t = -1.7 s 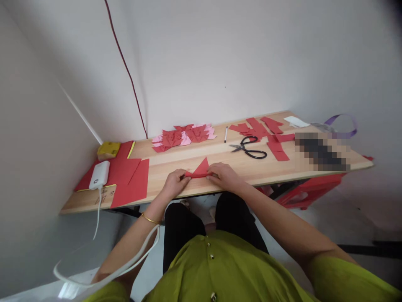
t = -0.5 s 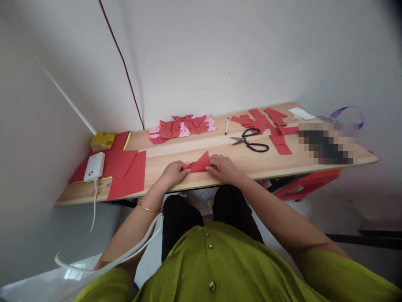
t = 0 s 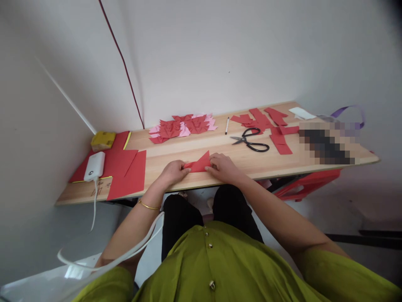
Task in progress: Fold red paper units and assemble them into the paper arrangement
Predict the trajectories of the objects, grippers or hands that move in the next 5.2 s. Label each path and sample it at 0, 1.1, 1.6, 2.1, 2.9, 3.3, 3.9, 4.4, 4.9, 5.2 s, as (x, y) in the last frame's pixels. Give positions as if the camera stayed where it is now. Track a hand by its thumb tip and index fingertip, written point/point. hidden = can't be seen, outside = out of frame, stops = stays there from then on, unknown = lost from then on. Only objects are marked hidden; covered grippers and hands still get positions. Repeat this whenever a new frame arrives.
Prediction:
left hand: (191, 169)/(186, 173) (191, 168)/(184, 174) (191, 168)/(185, 173) (191, 168)/(185, 173) (191, 169)/(197, 161) (193, 171)/(199, 168) (194, 174)/(204, 170) (193, 175)/(200, 171) (185, 177)/(191, 174) (184, 176)/(190, 174)
right hand: (207, 167)/(212, 169) (207, 166)/(211, 167) (207, 166)/(210, 166) (207, 166)/(211, 166) (208, 166)/(212, 165) (208, 165)/(212, 165) (208, 165)/(212, 165) (207, 168)/(207, 159) stops

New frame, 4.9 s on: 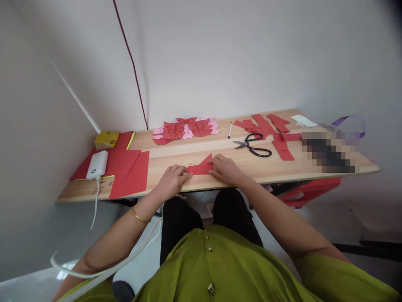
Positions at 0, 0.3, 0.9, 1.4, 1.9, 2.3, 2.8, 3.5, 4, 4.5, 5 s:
black-handled scissors: (251, 145) (251, 145) (251, 145) (251, 145) (251, 145) (251, 145) (251, 145) (246, 152) (239, 167) (230, 163) (217, 164)
left hand: (188, 179)/(194, 176) (186, 178)/(192, 176) (185, 178)/(192, 176) (186, 178)/(193, 175) (185, 178)/(192, 176) (184, 178)/(189, 177) (182, 178)/(187, 177) (197, 171)/(199, 164) (194, 173)/(193, 168) (194, 173)/(192, 172) (194, 168)/(198, 160)
right hand: (210, 171)/(209, 164) (213, 170)/(209, 163) (201, 180)/(198, 177) (215, 178)/(212, 173) (196, 178)/(195, 178) (211, 179)/(208, 179) (231, 173)/(229, 171) (245, 158)/(242, 151) (239, 176)/(232, 169) (233, 173)/(224, 167) (222, 174)/(213, 170)

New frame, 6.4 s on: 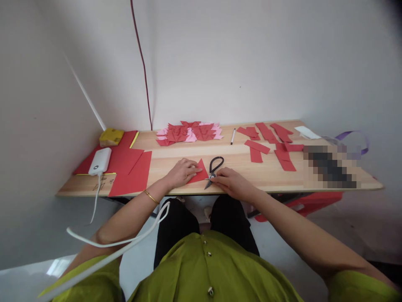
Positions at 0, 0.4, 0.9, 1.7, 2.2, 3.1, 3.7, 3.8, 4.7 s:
red folded paper piece: (200, 174) (200, 173) (198, 173) (195, 174) (195, 173) (197, 170) (197, 167) (197, 167) (193, 168)
black-handled scissors: (214, 171) (212, 172) (208, 175) (201, 178) (200, 180) (228, 164) (265, 154) stops
left hand: (196, 174)/(202, 171) (196, 174)/(202, 170) (195, 175)/(201, 170) (195, 174)/(200, 171) (195, 174)/(199, 170) (197, 178)/(198, 166) (197, 179)/(197, 162) (198, 180)/(197, 159) (198, 181)/(195, 157)
right hand: (217, 184)/(211, 182) (215, 184)/(210, 183) (212, 185)/(207, 184) (207, 187)/(200, 187) (204, 189)/(198, 188) (231, 174)/(223, 171) (224, 159)/(221, 157) (208, 164)/(205, 159) (200, 168)/(199, 165)

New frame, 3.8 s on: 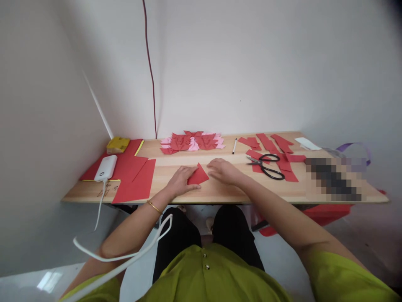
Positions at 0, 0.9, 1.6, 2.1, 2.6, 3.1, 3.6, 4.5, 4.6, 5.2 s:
red folded paper piece: (200, 175) (196, 177) (196, 178) (199, 176) (199, 175) (199, 175) (199, 178) (204, 143) (203, 145) (204, 153)
black-handled scissors: (265, 165) (265, 165) (265, 165) (265, 165) (264, 163) (264, 154) stops
red paper offcut strip: hidden hidden (200, 168) (231, 154) (250, 147) stops
left hand: (200, 188)/(199, 168) (201, 190)/(198, 166) (201, 190)/(198, 166) (201, 187)/(198, 167) (200, 185)/(198, 170) (197, 180)/(196, 168) (190, 174)/(189, 165) (195, 143)/(197, 143) (201, 147)/(200, 150) (202, 150)/(201, 151)
right hand: (211, 173)/(208, 168) (202, 176)/(201, 174) (203, 176)/(201, 174) (243, 156)/(242, 157) (264, 168)/(262, 166) (248, 156)/(246, 156) (201, 177)/(196, 169) (210, 141)/(212, 144) unknown

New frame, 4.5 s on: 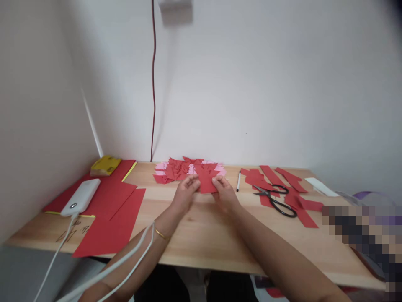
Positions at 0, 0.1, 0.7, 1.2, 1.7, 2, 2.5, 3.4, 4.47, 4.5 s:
red folded paper piece: (206, 180) (205, 182) (205, 191) (201, 192) (204, 185) (202, 179) (202, 182) (202, 186) (201, 182) (201, 182)
left hand: (196, 180)/(197, 178) (202, 184)/(201, 186) (203, 188)/(201, 188) (199, 185)/(195, 190) (206, 192)/(204, 193) (199, 184)/(194, 188) (195, 182)/(190, 183) (202, 189)/(200, 191) (202, 191)/(198, 195) (202, 191)/(199, 195)

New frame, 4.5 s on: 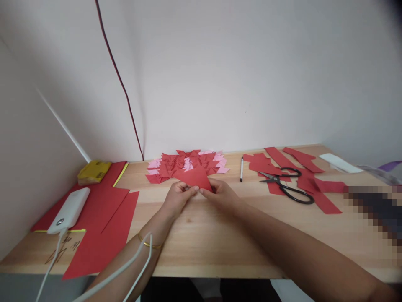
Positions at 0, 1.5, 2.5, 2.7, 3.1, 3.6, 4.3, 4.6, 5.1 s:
red folded paper piece: (196, 178) (195, 179) (190, 175) (190, 176) (193, 174) (190, 171) (201, 189) (196, 182) (197, 185)
left hand: (199, 188)/(196, 192) (200, 188)/(200, 185) (198, 185)/(195, 186) (197, 185)/(195, 185) (179, 173)/(175, 180) (171, 170)/(173, 176) (197, 193)/(195, 191) (194, 184)/(189, 186) (195, 186)/(194, 184)
right hand: (201, 190)/(195, 188) (200, 191)/(195, 188) (200, 188)/(202, 190) (200, 189)/(206, 193) (200, 189)/(207, 193) (204, 183)/(207, 188) (212, 175)/(205, 171) (205, 181)/(206, 184) (203, 185)/(203, 182)

